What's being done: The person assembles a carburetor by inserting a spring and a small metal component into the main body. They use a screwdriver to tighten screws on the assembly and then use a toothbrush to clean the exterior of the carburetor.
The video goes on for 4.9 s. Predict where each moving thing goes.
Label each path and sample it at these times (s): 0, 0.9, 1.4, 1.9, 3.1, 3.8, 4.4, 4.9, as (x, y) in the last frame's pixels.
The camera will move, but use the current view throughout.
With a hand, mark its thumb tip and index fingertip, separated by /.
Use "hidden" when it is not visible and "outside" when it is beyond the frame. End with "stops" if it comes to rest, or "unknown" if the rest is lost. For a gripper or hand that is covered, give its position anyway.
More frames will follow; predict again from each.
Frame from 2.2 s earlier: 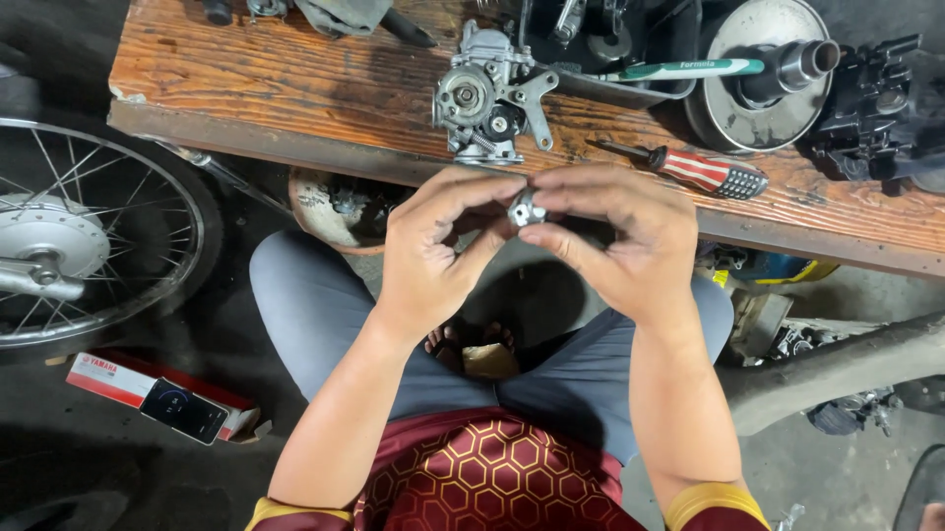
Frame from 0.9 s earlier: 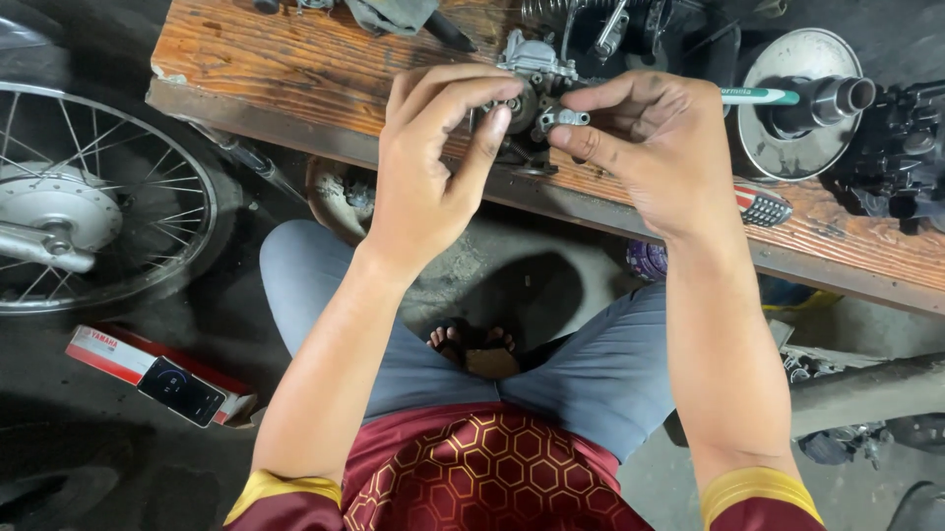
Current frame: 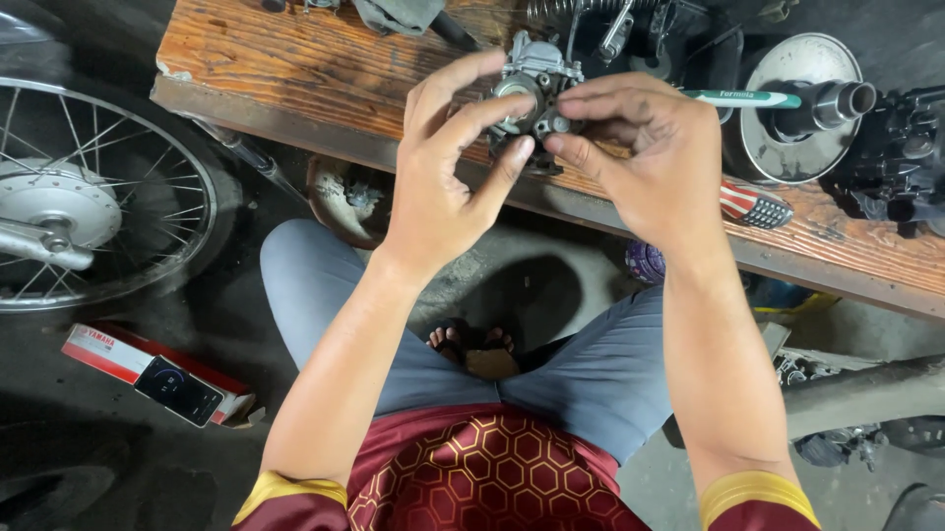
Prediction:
silver carburetor with pulley and bracket: (529, 97) (532, 99) (532, 104) (535, 102) (535, 102) (543, 108) (548, 124) (535, 123)
small silver metal fitting: (555, 125) hidden hidden hidden hidden (561, 147) (567, 158) (556, 156)
left hand: (530, 148)/(530, 104) (543, 144)/(524, 62) (541, 152)/(526, 64) (543, 152)/(538, 48) (538, 150)/(551, 45) (545, 153)/(549, 44) (554, 177)/(550, 62) (543, 172)/(534, 59)
right hand: (553, 148)/(568, 112) (550, 147)/(557, 124) (552, 154)/(553, 131) (557, 161)/(558, 131) (555, 160)/(567, 135) (571, 175)/(604, 146) (574, 181)/(596, 161) (565, 183)/(589, 153)

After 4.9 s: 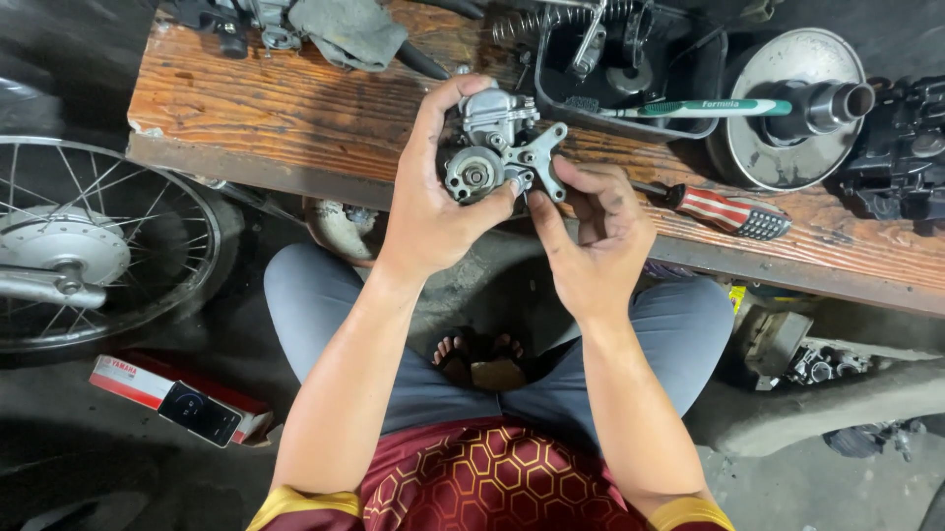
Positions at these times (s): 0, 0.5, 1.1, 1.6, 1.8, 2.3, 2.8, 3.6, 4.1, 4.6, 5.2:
silver carburetor with pulley and bracket: (495, 149) (455, 138) (401, 114) (396, 108) (397, 109) (404, 110) (405, 115) (426, 107) (520, 120) (488, 137) (490, 129)
small silver metal fitting: (520, 180) (487, 178) (433, 145) (430, 136) (431, 137) hidden hidden hidden hidden hidden hidden
stars-and-stripes screwdriver: (709, 207) (709, 207) (709, 207) (709, 207) (709, 207) (709, 207) (709, 207) (709, 207) (709, 207) (708, 209) (663, 217)
small screw: hidden hidden hidden hidden (518, 123) (458, 140) (446, 137) hidden hidden hidden hidden
left hand: (510, 195)/(484, 87) (478, 178)/(427, 70) (424, 153)/(361, 45) (421, 151)/(357, 41) (421, 151)/(357, 41) (432, 151)/(369, 48) (439, 159)/(375, 58) (457, 150)/(398, 50) (542, 171)/(508, 65) (511, 180)/(469, 83) (511, 172)/(469, 74)
right hand: (537, 203)/(558, 171) (549, 212)/(552, 180) (527, 149)/(525, 127) (495, 127)/(501, 116) (500, 129)/(502, 115) (472, 153)/(474, 148) (463, 151)/(463, 143) (476, 143)/(480, 137) (563, 168)/(569, 156) (691, 227)/(713, 185) (673, 254)/(697, 203)

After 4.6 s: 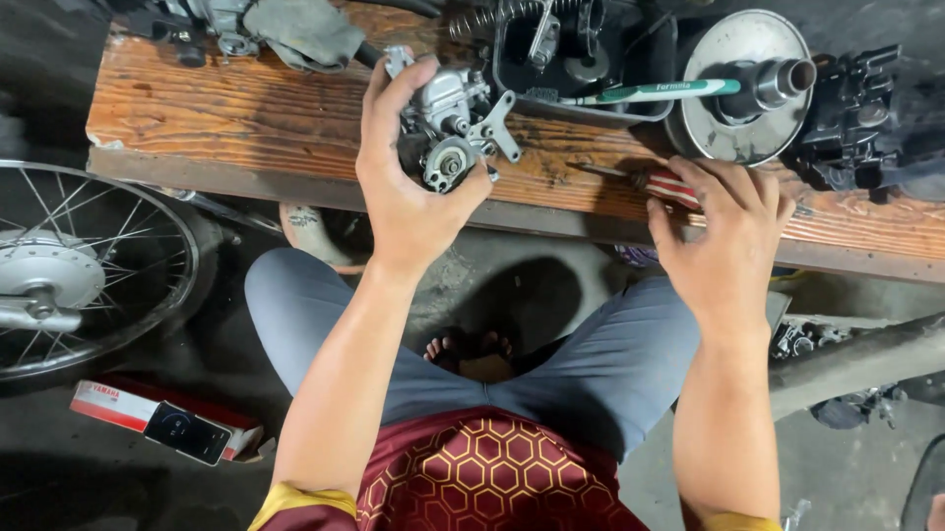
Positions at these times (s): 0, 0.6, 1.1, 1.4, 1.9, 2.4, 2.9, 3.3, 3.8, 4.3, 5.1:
stars-and-stripes screwdriver: (672, 187) (629, 197) (609, 203) (603, 202) (603, 204) (602, 202) (614, 193) (605, 191) (617, 182) (608, 190) (596, 196)
left hand: (480, 168)/(430, 75) (480, 160)/(429, 66) (481, 163)/(433, 70) (484, 163)/(438, 71) (488, 168)/(442, 72) (490, 163)/(448, 72) (495, 161)/(452, 68) (491, 156)/(439, 58) (497, 164)/(446, 62) (496, 165)/(451, 64) (493, 163)/(442, 67)
right hand: (657, 205)/(673, 163) (640, 231)/(658, 179) (632, 229)/(663, 209) (623, 228)/(655, 207) (645, 244)/(680, 198) (676, 218)/(677, 227) (710, 234)/(701, 218) (690, 240)/(708, 199) (725, 245)/(733, 155) (664, 225)/(702, 203) (628, 234)/(676, 192)

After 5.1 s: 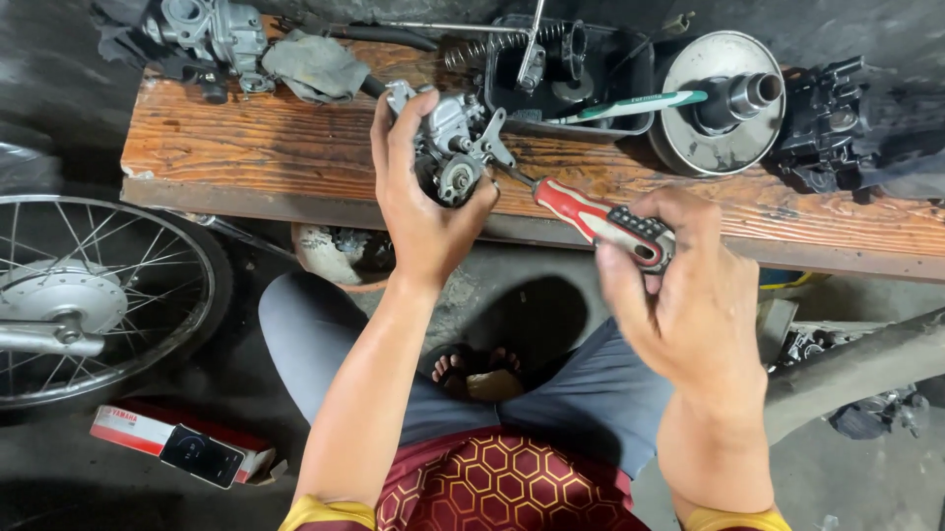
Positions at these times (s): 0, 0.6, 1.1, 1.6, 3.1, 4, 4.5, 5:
right hand: (610, 245)/(650, 204) (638, 217)/(666, 214) (614, 259)/(648, 208) (636, 236)/(653, 193) (616, 266)/(670, 188) (616, 249)/(659, 195) (621, 227)/(665, 201) (594, 238)/(652, 209)

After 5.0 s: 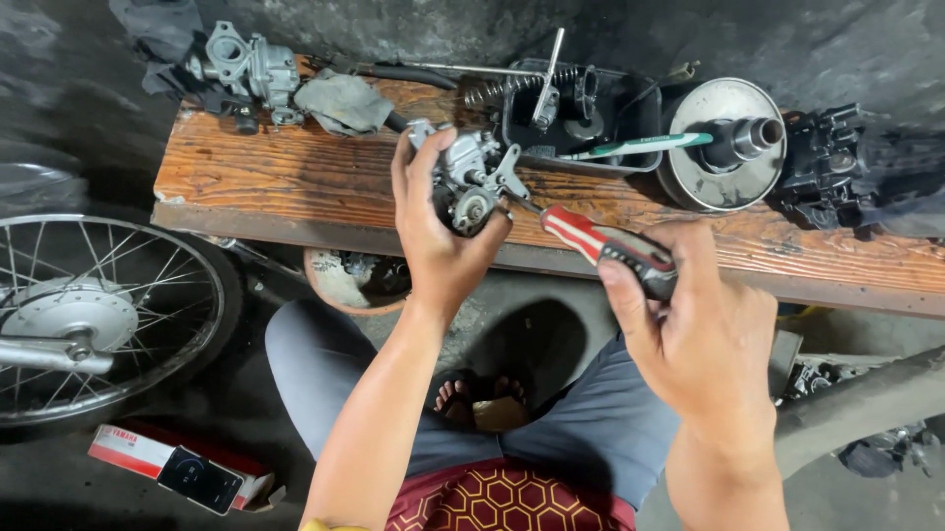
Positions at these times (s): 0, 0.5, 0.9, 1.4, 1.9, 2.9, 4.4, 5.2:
silver carburetor with pulley and bracket: (471, 180) (468, 177) (466, 179) (425, 193) (428, 215) (563, 242) (563, 231) (563, 231)
small silver metal fitting: hidden hidden hidden (447, 215) (493, 233) (574, 265) (574, 250) (573, 250)
stars-and-stripes screwdriver: (586, 239) (591, 238) (594, 241) (613, 222) (604, 196) (635, 200) stops
left hand: (499, 216)/(453, 135) (496, 217)/(449, 135) (494, 215)/(448, 136) (437, 201)/(392, 160) (444, 230)/(403, 189) (508, 187)/(521, 174) (520, 205)/(513, 192) (528, 221)/(513, 194)
right hand: (605, 263)/(659, 238) (612, 266)/(659, 233) (627, 261)/(665, 227) (636, 252)/(652, 218) (636, 224)/(647, 210) (547, 291)/(585, 218) (541, 276)/(580, 204) (541, 273)/(579, 206)

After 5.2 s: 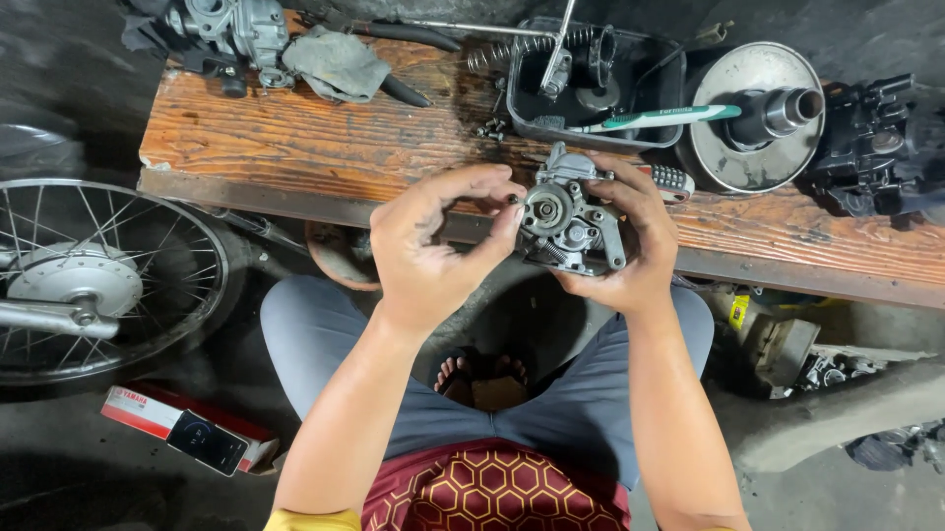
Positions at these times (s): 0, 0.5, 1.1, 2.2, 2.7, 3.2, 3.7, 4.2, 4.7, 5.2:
silver carburetor with pulley and bracket: (569, 214) (567, 214) (570, 214) (576, 211) (568, 209) (546, 205) (530, 221) (525, 210) (512, 207) (505, 189)
small silver metal fitting: (579, 236) (579, 235) (580, 235) (585, 232) (580, 232) (546, 229) hidden hidden hidden hidden
left hand: (527, 206)/(510, 174) (471, 186)/(461, 180) (529, 212)/(531, 203) (573, 243)/(582, 222) (568, 250)/(573, 228) (574, 266)/(512, 177) (529, 273)/(528, 200) (551, 248)/(544, 165) (527, 241)/(526, 184) (519, 230)/(505, 148)
right hand: (543, 260)/(588, 186) (541, 259)/(589, 188) (543, 257)/(591, 188) (553, 264)/(594, 189) (553, 261)/(592, 194) (506, 251)/(578, 204) (525, 274)/(569, 160) (532, 236)/(568, 176) (498, 248)/(559, 174) (503, 265)/(560, 148)

